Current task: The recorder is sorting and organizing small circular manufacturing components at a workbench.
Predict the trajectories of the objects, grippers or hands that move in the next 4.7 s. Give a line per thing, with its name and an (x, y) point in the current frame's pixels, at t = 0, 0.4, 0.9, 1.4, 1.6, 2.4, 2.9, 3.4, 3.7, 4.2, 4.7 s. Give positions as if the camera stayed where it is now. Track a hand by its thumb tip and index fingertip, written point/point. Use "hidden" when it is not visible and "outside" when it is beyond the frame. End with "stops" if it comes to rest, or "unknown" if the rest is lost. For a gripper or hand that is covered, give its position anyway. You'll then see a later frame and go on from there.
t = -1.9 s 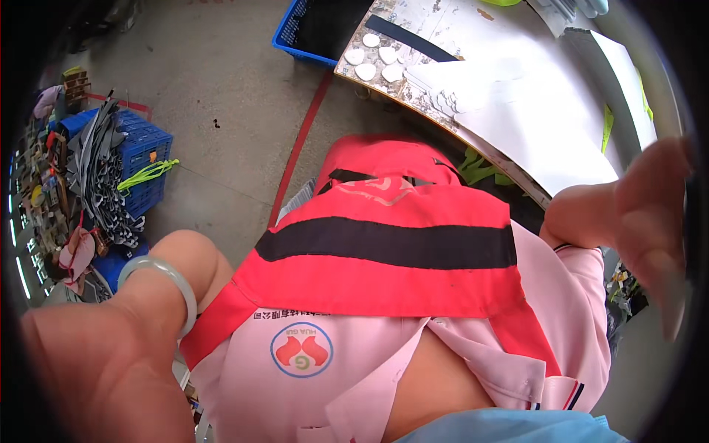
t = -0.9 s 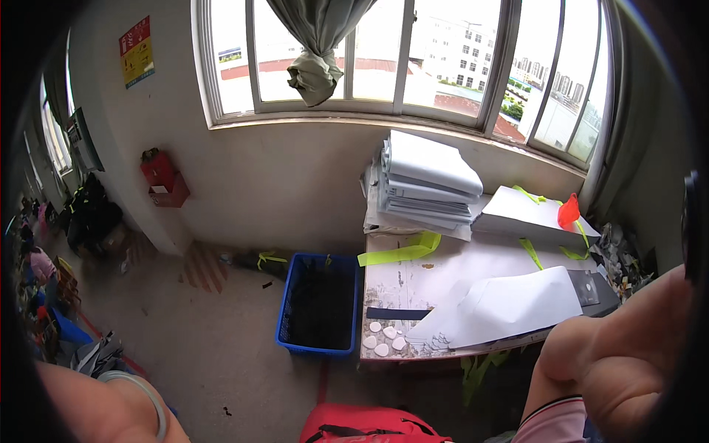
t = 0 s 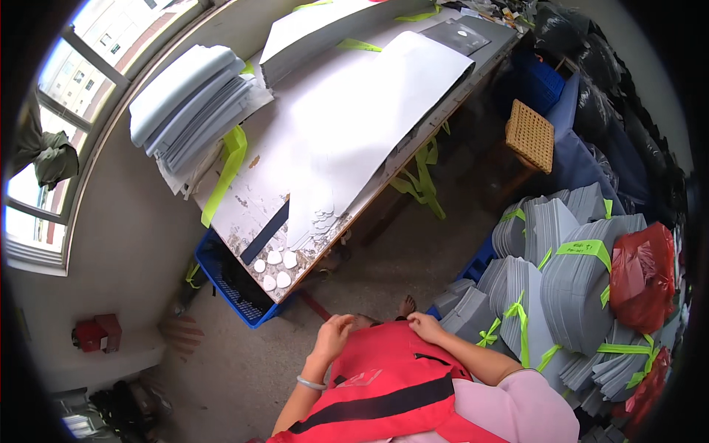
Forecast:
steel thermos in grey sleeve: hidden hidden hidden hidden (355, 277) (365, 326) (338, 347) (304, 350) (295, 348) (268, 359) (276, 359)
steel thermos cup lid: hidden hidden hidden hidden hidden (361, 308) (333, 345) (294, 351) (285, 340) (293, 339) (302, 314)
white thermos stopper with red button: hidden hidden hidden hidden hidden hidden hidden hidden (303, 334) (282, 344) (284, 339)
left hand: (351, 325)/(351, 318) (367, 282)/(369, 289) (333, 260)/(320, 258) (344, 260)/(339, 259) (352, 279)/(347, 276) (381, 342)/(370, 305) (355, 356)/(337, 325) (322, 359)/(300, 328) (306, 361)/(288, 330) (278, 373)/(264, 342) (291, 371)/(269, 340)
right hand: (410, 325)/(409, 319) (411, 337)/(416, 347) (412, 334)/(416, 339) (418, 327)/(420, 329) (415, 326)/(415, 325) (357, 311)/(355, 300) (356, 355)/(318, 324) (325, 353)/(282, 327) (309, 342)/(281, 320) (307, 352)/(290, 315) (314, 327)/(296, 287)

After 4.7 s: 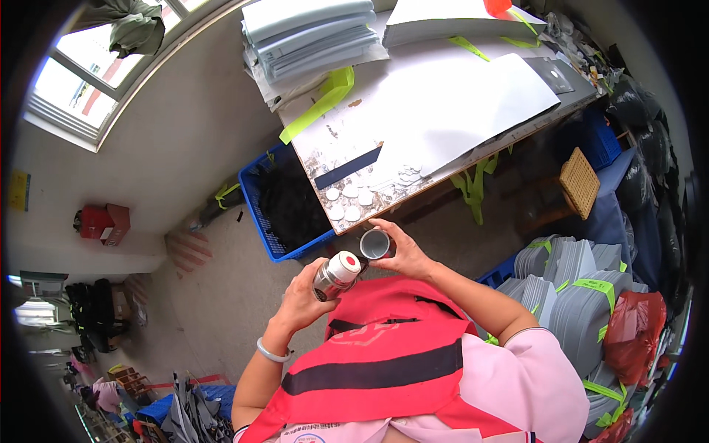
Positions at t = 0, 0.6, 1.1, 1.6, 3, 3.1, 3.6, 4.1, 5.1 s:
steel thermos in grey sleeve: (328, 285) (327, 293) (331, 294) (357, 272) (427, 251) (425, 249) (425, 240) (424, 224) (423, 214)
steel thermos cup lid: (377, 245) (381, 204) (385, 195) stops
white thermos stopper with red button: (345, 266) (336, 274) (341, 277) (342, 248) (400, 240) (399, 238) (393, 229) (369, 224) (374, 239)
left hand: (339, 302)/(329, 263) (338, 309)/(323, 274) (341, 310)/(326, 276) (373, 279)/(338, 250) (411, 238)/(399, 232) (410, 233)/(396, 233) (402, 234)/(398, 218) (361, 210)/(366, 222) (366, 225)/(372, 238)
right hand: (373, 265)/(371, 221) (379, 219)/(382, 184) (389, 213)/(404, 181) (359, 298)/(353, 254) (432, 269)/(427, 236) (431, 267)/(426, 233) (428, 257)/(424, 222) (430, 244)/(429, 212) (433, 236)/(435, 206)

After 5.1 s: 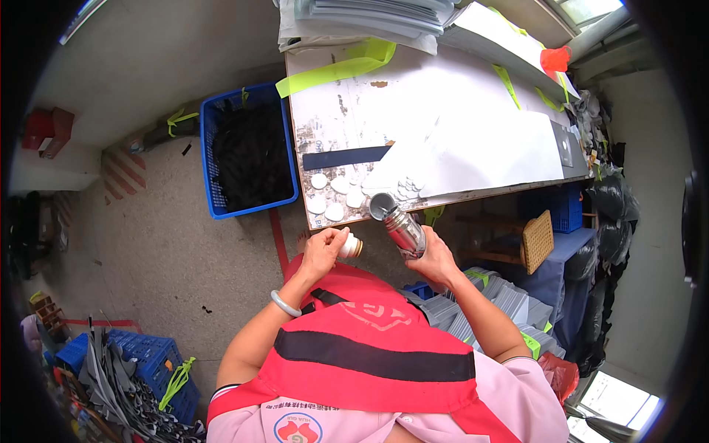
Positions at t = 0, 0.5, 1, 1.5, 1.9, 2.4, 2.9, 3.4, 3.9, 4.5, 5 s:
steel thermos in grey sleeve: (405, 234) (401, 243) (393, 263) (394, 280) (392, 289) (394, 299) (395, 297) (328, 239) (341, 104) (343, 108) (345, 109)
white thermos stopper with red button: (349, 246) (357, 237) (384, 250) (391, 282) (401, 298) (416, 318) (399, 302) (340, 229) (355, 83) (360, 80) (360, 80)
left hand: (346, 229)/(345, 241) (349, 222)/(348, 227) (371, 237)/(364, 232) (370, 274)/(368, 255) (371, 289)/(375, 265) (375, 302)/(381, 283) (381, 308)/(383, 269) (338, 253)/(319, 212) (353, 122)/(334, 92) (336, 138)/(314, 99) (268, 251)/(266, 240)
right hand: (409, 261)/(420, 230) (401, 266)/(412, 232) (394, 283)/(402, 248) (391, 296)/(396, 261) (389, 305)/(391, 269) (393, 314)/(391, 277) (389, 313)/(386, 276) (352, 278)/(359, 236) (374, 236)/(400, 207) (364, 222)/(385, 196) (366, 226)/(383, 199)

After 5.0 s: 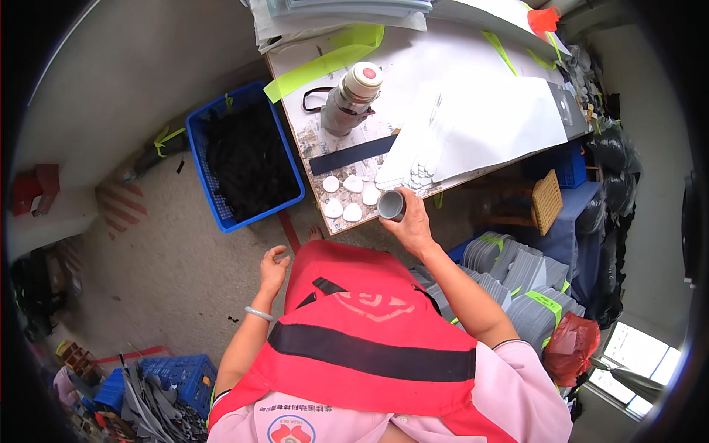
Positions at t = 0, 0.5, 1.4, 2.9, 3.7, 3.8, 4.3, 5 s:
steel thermos cup lid: (391, 205) (388, 200) (385, 200) (368, 281) (371, 284) (370, 284) (367, 281) (359, 279)
left hand: (288, 257)/(283, 247) (291, 267)/(291, 261) (294, 269)/(294, 263) (369, 285)/(352, 264) (370, 288)/(354, 266) (370, 287)/(354, 266) (368, 286)/(352, 265) (369, 279)/(343, 261)
right hand: (384, 220)/(397, 190) (385, 215)/(395, 184) (383, 214)/(391, 182) (362, 250)/(358, 264) (361, 253)/(359, 264) (361, 253)/(359, 264) (359, 251)/(358, 263) (366, 230)/(363, 241)

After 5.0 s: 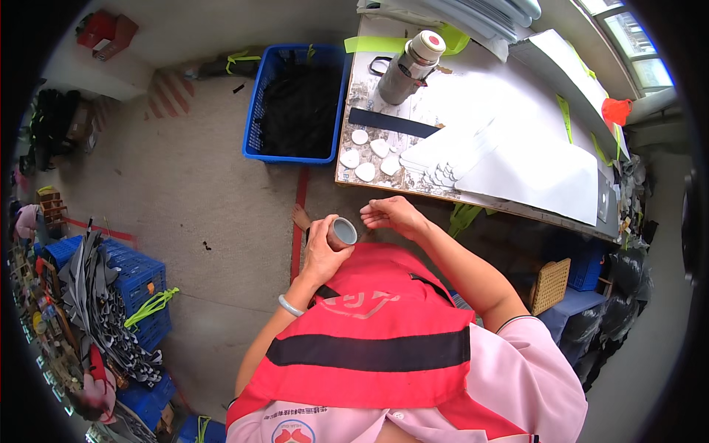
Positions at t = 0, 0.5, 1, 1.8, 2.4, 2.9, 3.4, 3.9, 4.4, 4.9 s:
steel thermos cup lid: (341, 234) (338, 235) (334, 235) (329, 236) stops
left hand: (351, 248)/(336, 216) (348, 249)/(331, 217) (345, 249)/(327, 218) (340, 250)/(321, 220) stops
right hand: (372, 200)/(365, 211) (401, 164)/(397, 160) (401, 163)/(398, 160) (389, 146)/(386, 143) (396, 149)/(391, 146) (384, 141)/(379, 138) (373, 132)/(366, 128) (378, 131)/(366, 129) (375, 132)/(366, 128) (378, 134)/(372, 130)

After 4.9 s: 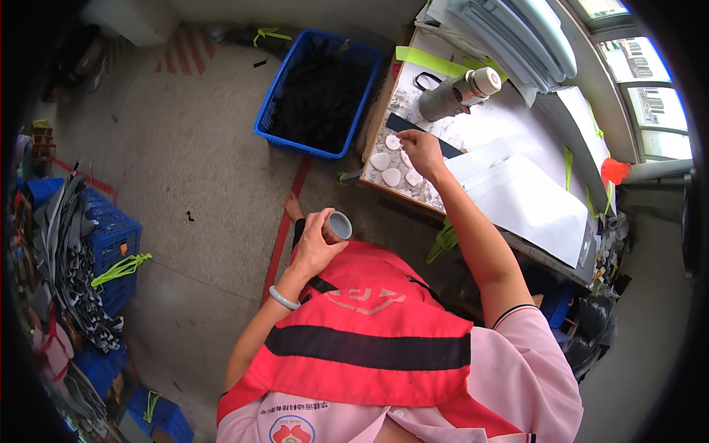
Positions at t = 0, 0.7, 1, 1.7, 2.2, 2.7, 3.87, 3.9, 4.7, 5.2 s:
right hand: (406, 143)/(400, 138) (356, 221)/(342, 221) (351, 225)/(337, 226) (353, 223)/(339, 224) (374, 193)/(363, 194) (394, 162)/(382, 154) (390, 161)/(374, 153) (390, 160)/(374, 153) (392, 161)/(375, 153) (396, 155)/(381, 147)

